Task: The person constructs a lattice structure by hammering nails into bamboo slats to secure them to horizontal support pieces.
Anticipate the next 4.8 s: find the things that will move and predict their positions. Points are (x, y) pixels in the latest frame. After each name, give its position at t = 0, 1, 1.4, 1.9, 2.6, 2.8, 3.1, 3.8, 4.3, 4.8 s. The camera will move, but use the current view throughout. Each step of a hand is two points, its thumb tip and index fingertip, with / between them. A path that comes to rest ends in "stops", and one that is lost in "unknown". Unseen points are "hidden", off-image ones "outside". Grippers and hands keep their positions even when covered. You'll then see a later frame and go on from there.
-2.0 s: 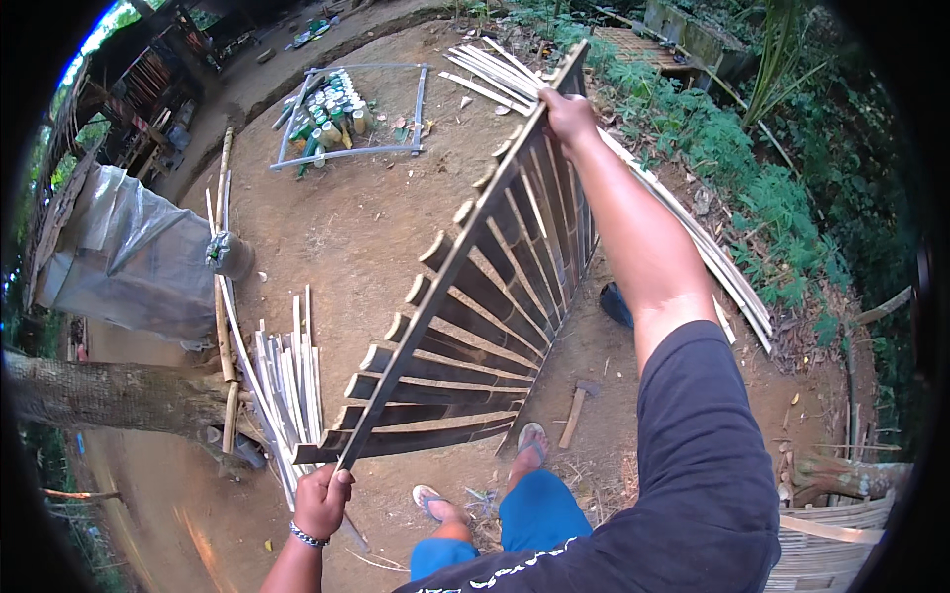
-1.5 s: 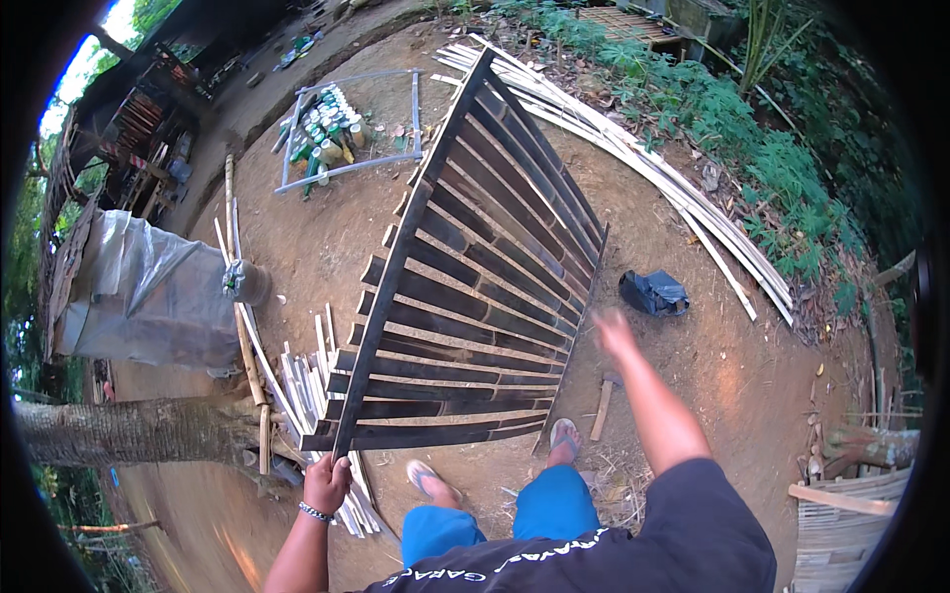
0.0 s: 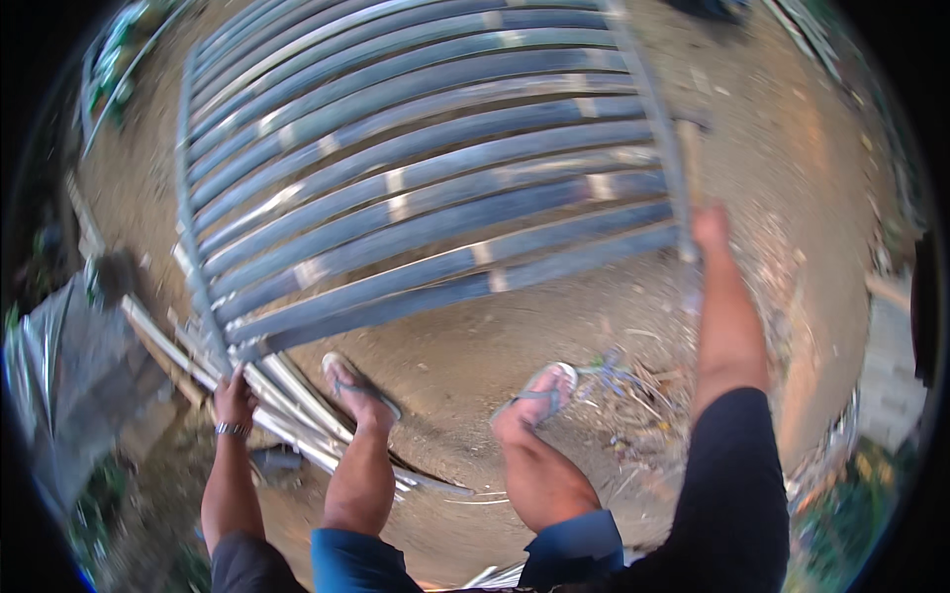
dark bamboo slat panel: (423, 156) (366, 168) (337, 174) (331, 183) (330, 183) (333, 183) (330, 192) (338, 184) (326, 191) (320, 186)
wooden-handled hatchet: (692, 160) (330, 331) (282, 339) (280, 343) (258, 304) (289, 334) (248, 307) (238, 277) (255, 267) (256, 287)
left hand: (240, 361)/(242, 371) (280, 341)/(303, 353) (282, 334)/(305, 349) (285, 327)/(304, 340) (289, 326)/(306, 338) (288, 320)/(304, 333) (288, 322)/(304, 333) (293, 328)/(308, 338) (287, 325)/(301, 337) (281, 324)/(296, 338)
right hand: (697, 207)/(712, 205) (387, 378)/(396, 355) (335, 375)/(343, 350) (317, 374)/(326, 357) (309, 352)/(321, 338) (340, 369)/(349, 354) (291, 351)/(301, 335) (282, 330)/(294, 320) (279, 314)/(288, 306) (298, 319)/(308, 312)

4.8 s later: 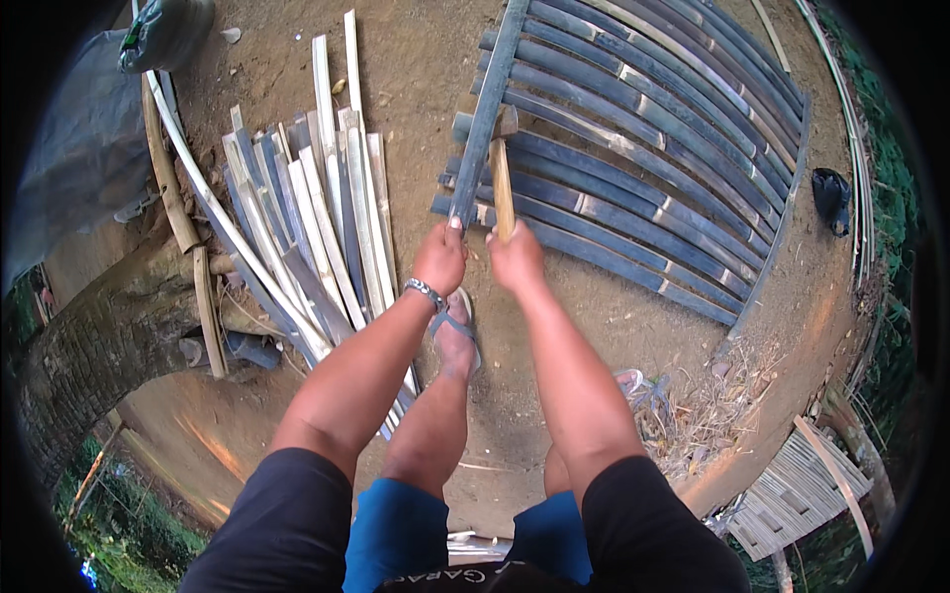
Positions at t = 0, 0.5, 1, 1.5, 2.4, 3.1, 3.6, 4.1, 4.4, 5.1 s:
dark bamboo slat panel: (638, 151) (631, 149) (630, 149) (631, 141) (638, 131) (642, 124) (643, 123) (640, 113) (633, 111) (650, 99)
wooden-handled hatchet: (502, 170) (515, 149) (579, 84) (618, 83) (551, 87) (612, 35) (593, 16) (593, 2) outside (560, 1)
left hand: (456, 218)/(456, 242) (458, 217)/(460, 240) (455, 226)/(458, 247) (456, 225)/(460, 247) (457, 226)/(459, 250) (460, 228)/(462, 253) (466, 231)/(466, 258) (465, 233)/(468, 261) stops
right hand: (494, 229)/(505, 228) (504, 204)/(514, 205) (539, 138)/(547, 143) (553, 138)/(560, 137) (523, 142)/(530, 144) (545, 73)/(551, 82) (556, 50)/(562, 61) (569, 33)/(571, 46) (589, 22)/(586, 29) (565, 33)/(572, 40)

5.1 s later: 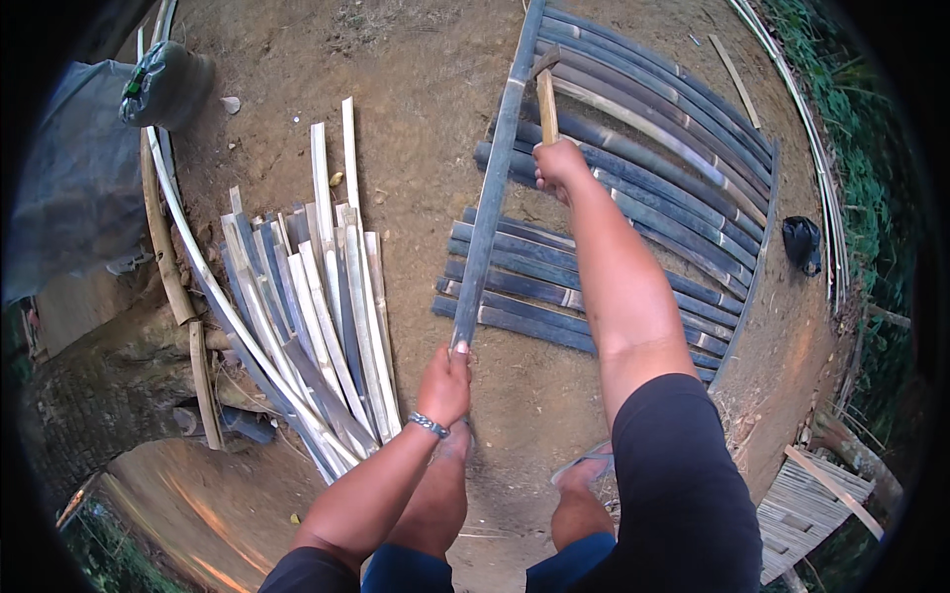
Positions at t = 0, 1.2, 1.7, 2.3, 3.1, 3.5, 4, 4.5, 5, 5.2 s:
dark bamboo slat panel: (629, 200) (573, 218) (606, 218) (610, 229) (625, 221) (624, 230) (616, 243) stops
wooden-handled hatchet: (546, 96) (585, 344) (552, 377) (612, 318) (541, 346) (546, 355) stops
left hand: (465, 345)/(464, 364) (508, 368)/(506, 337) (465, 321)/(471, 322) (451, 314)/(450, 301) (441, 341)/(440, 326) (445, 343)/(440, 325) (448, 338)/(438, 320) (451, 317)/(436, 299) (453, 303)/(447, 290) (450, 299)/(450, 294)
right hand: (550, 131)/(556, 136) (570, 405)/(573, 403) (546, 440)/(552, 435) (599, 368)/(612, 364) (581, 379)/(587, 365) (595, 373)/(593, 367) (575, 381)/(580, 363) stops

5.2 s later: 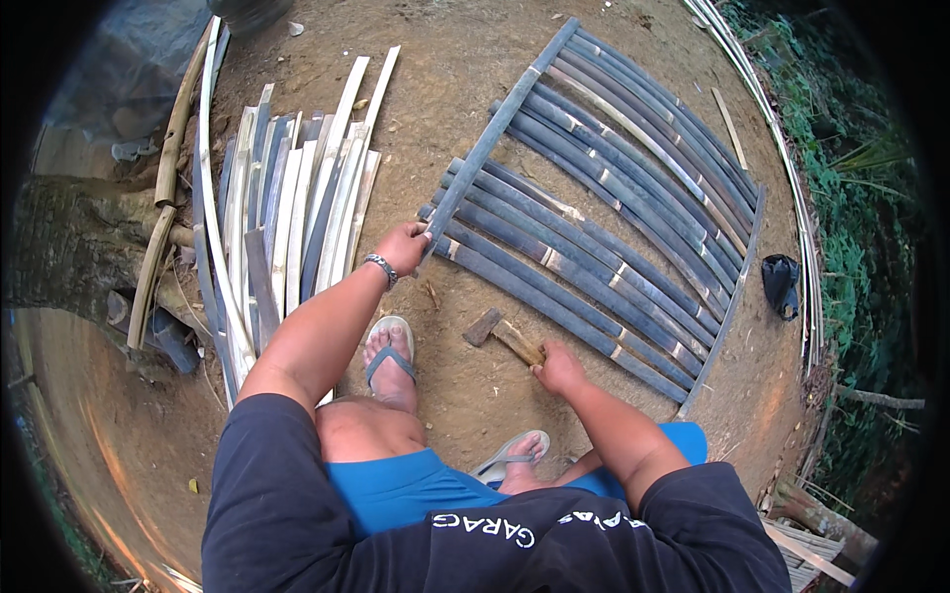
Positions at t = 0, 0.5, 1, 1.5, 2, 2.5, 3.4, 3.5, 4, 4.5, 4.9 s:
left hand: (431, 236)/(432, 236) (434, 230)/(433, 240) (433, 230)/(431, 241) (433, 240)/(426, 246) (430, 245)/(422, 252) (416, 255)/(402, 229) (428, 275)/(403, 229) (426, 275)/(400, 230) (422, 275)/(398, 240) (419, 270)/(402, 244) (416, 268)/(402, 246)
right hand: (533, 369)/(544, 350) (535, 371)/(546, 353) (534, 370)/(545, 352) (533, 371)/(543, 353) (534, 370)/(543, 352) (538, 324)/(547, 302) (532, 314)/(539, 293) (531, 314)/(538, 294) stops

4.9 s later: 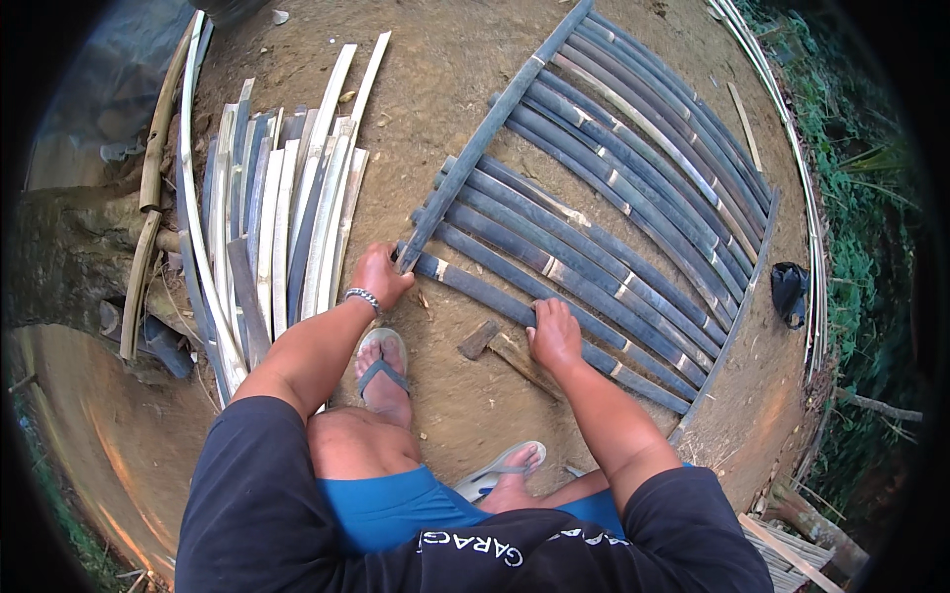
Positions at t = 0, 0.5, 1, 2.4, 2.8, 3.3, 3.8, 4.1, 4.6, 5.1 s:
left hand: (409, 274)/(394, 250) (408, 272)/(396, 252) (407, 269)/(394, 253) (406, 271)/(390, 251) (409, 272)/(390, 257) (410, 271)/(389, 253) (410, 271)/(390, 250) (413, 274)/(391, 248) (421, 281)/(387, 247) (412, 298)/(381, 249)

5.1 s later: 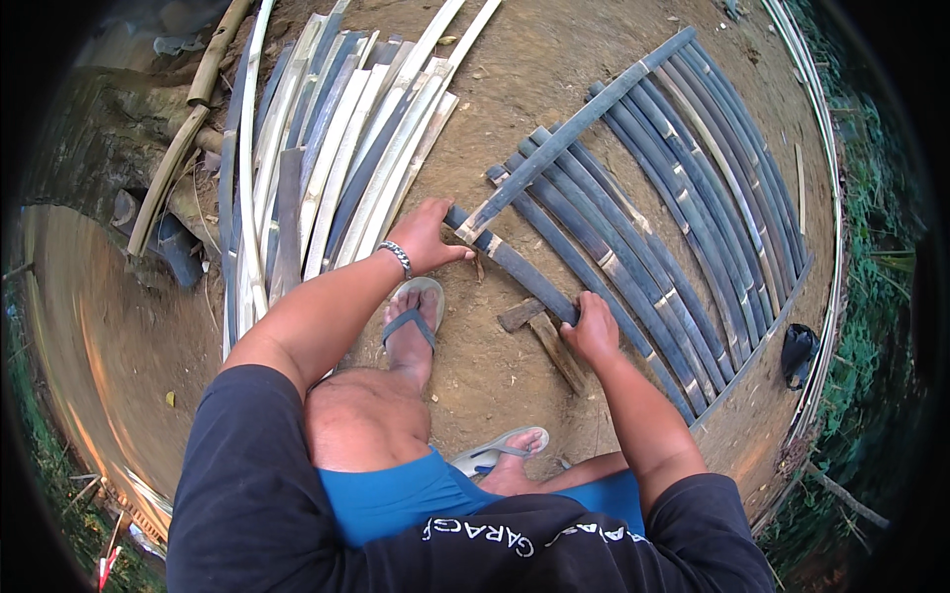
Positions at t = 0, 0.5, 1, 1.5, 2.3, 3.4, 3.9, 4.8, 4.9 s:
left hand: (467, 254)/(446, 197) (479, 241)/(443, 193) (481, 239)/(456, 203) (468, 224)/(454, 205) (468, 213)/(463, 191) (467, 209)/(460, 189) (466, 211)/(461, 188) (473, 220)/(467, 180) (470, 218)/(464, 173)
right hand: (565, 325)/(580, 307) (575, 319)/(585, 295) (575, 318)/(586, 295) (577, 320)/(589, 299) (582, 316)/(596, 295) (585, 315)/(598, 292) (584, 314)/(597, 292) (581, 307)/(595, 286) (576, 305)/(589, 285)

